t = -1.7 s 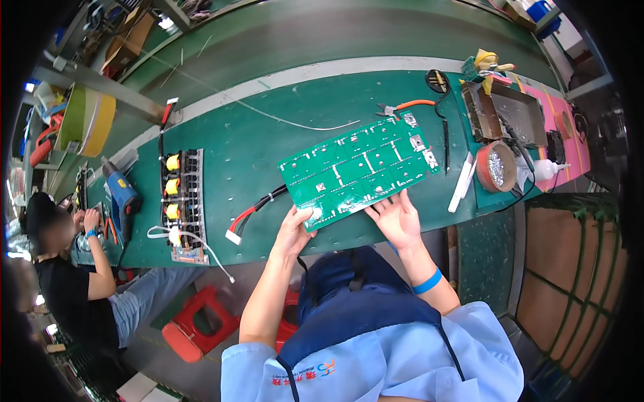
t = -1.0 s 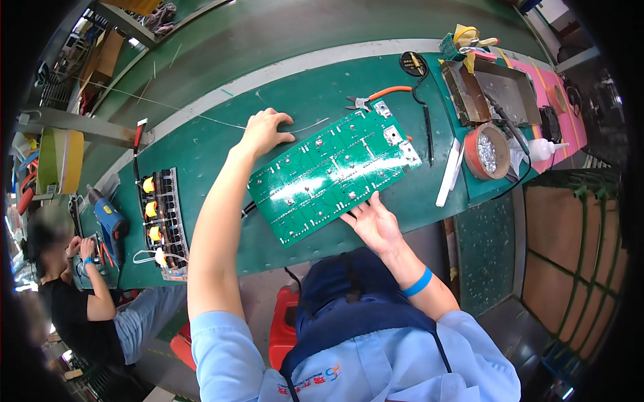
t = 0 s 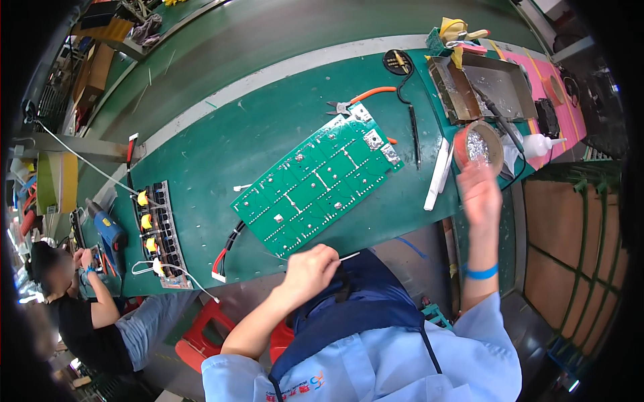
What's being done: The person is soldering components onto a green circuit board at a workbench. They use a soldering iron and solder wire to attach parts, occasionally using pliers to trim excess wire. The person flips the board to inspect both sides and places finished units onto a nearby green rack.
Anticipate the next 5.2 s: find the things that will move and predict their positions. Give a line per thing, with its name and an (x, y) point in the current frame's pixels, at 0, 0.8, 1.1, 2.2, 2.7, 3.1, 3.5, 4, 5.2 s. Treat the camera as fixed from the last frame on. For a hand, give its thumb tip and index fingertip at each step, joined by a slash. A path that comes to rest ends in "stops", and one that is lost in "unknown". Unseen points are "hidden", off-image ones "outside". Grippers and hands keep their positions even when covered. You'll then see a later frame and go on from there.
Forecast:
long solder wire: (166, 215) (191, 185) (192, 190) (194, 189) (199, 186) (198, 186) (202, 190) (186, 182) (197, 159)
soldering iron with dark handle: (500, 119) (500, 119) (436, 210) (396, 234) (401, 244) (400, 245) (398, 240) (399, 243) (510, 123)
left hand: (339, 263)/(335, 260) (320, 221)/(313, 224) (320, 218)/(312, 222) (322, 219)/(314, 224) (334, 227)/(326, 231) (332, 227)/(326, 227) (334, 224)/(331, 223) (305, 216)/(303, 214) (263, 180)/(260, 170)
right hand: (485, 167)/(473, 158) (531, 132)/(518, 121) (437, 205)/(436, 199) (382, 240)/(386, 228) (388, 250)/(391, 237) (387, 248)/(391, 236) (382, 245)/(389, 231) (384, 249)/(391, 233) (533, 140)/(520, 128)

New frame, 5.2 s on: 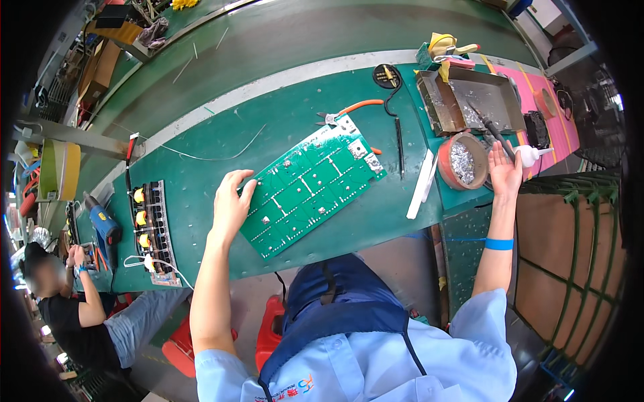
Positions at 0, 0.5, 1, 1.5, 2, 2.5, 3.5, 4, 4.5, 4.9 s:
green circuit board with yellow transformers and cables: (307, 187) (309, 186) (310, 190) (319, 201) (321, 239) (325, 231) (331, 221) (327, 219) (322, 221) (312, 221)
left hand: (253, 184)/(250, 174) (261, 172)/(261, 173) (265, 184)/(266, 183) (285, 228)/(289, 227) (321, 280)/(321, 277) (343, 253)/(333, 225) (344, 222)/(344, 201) (332, 231)/(329, 205) (337, 231)/(334, 216) (329, 223)/(337, 202)
right hand: (520, 150)/(507, 139) (506, 147)/(494, 141) (452, 183)/(442, 181) (446, 175)/(438, 171) (353, 237)/(323, 206) (359, 240)/(335, 218) (365, 232)/(360, 230) (374, 191)/(374, 184) (357, 214)/(349, 218) (345, 211)/(337, 211)

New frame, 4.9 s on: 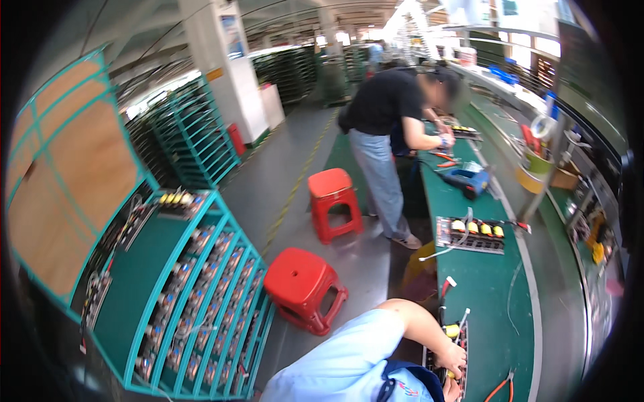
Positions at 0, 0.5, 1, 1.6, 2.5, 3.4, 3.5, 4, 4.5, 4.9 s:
green circuit board with yellow transformers and cables: (450, 358) (408, 299) (160, 229) (155, 238) (171, 220) hidden hidden hidden hidden hidden
green circuit board with yellow transformers and cables: (471, 234) (471, 234) (471, 234) (471, 234) (471, 234) (471, 234) (466, 241) (468, 251) (471, 261) (469, 265)
left hand: (439, 370)/(453, 377) (415, 313)/(430, 313) (154, 239)/(165, 215) (149, 236)/(158, 225) (178, 204)/(181, 202) (471, 237)/(479, 219) (466, 240)/(468, 222) (474, 253)/(468, 242) (472, 246)/(480, 262) (471, 253)/(479, 265)
right hand: (446, 382)/(449, 376) (429, 363)/(447, 356) (322, 349)/(320, 342) (298, 348)/(296, 342) (315, 346)/(316, 340) (414, 377)/(421, 374) (414, 368)/(422, 368) (425, 330)/(431, 329) (462, 302)/(483, 297) (470, 301)/(474, 298)

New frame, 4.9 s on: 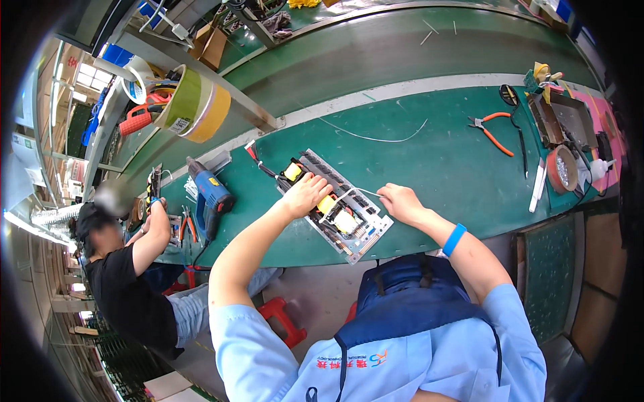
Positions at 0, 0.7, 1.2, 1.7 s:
green circuit board with yellow transformers and cables: (332, 204) (405, 200) (402, 204) (401, 205)
left hand: (313, 200)/(330, 187) (403, 226)/(399, 190) (369, 207)/(367, 199) (365, 204)/(363, 199)
right hand: (383, 199)/(379, 192) (442, 278)/(440, 272) (445, 266)/(443, 253) (450, 256)/(453, 249)

